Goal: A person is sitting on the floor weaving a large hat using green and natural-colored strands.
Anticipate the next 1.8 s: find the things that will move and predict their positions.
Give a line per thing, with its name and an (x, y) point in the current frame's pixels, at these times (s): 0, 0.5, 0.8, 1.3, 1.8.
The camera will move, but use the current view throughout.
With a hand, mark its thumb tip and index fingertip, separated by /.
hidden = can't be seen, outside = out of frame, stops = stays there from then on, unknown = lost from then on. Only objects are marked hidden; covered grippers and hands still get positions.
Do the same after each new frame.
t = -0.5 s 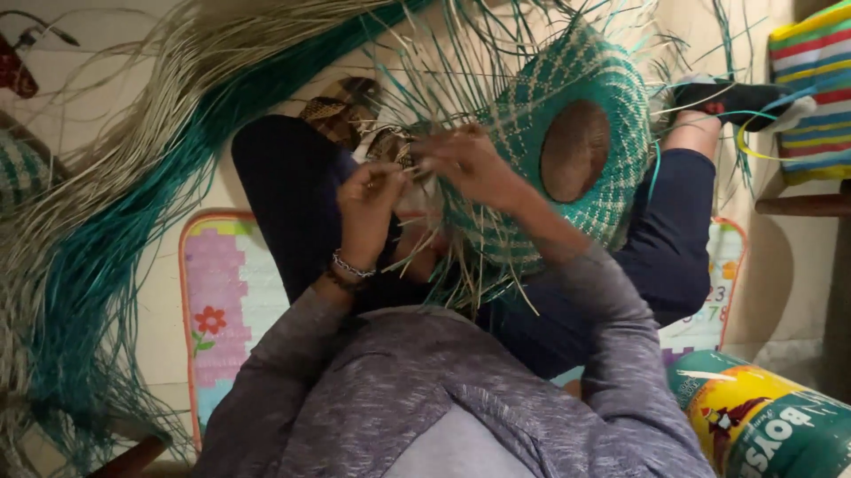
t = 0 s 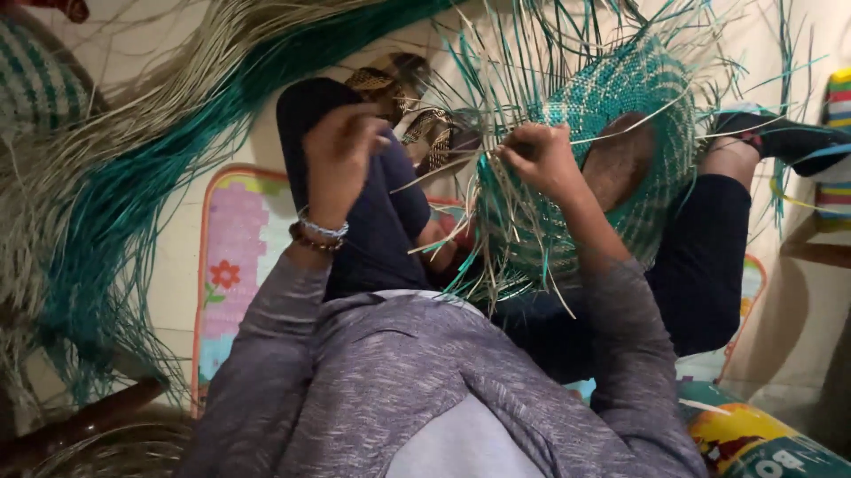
green and natural woven hat: (589, 166) (605, 168) (608, 171) (632, 178) (623, 178)
single natural-colored strand: (592, 138) (590, 140) (597, 151) (605, 153) (556, 136)
left hand: (375, 123)/(378, 112) (469, 159)/(469, 158) (488, 162)/(492, 161) (497, 165)/(496, 163) (491, 159)/(491, 159)
right hand: (499, 153)/(504, 151) (508, 159)/(497, 147) (512, 162)/(508, 150) (515, 164)/(519, 161) (595, 110)/(600, 94)

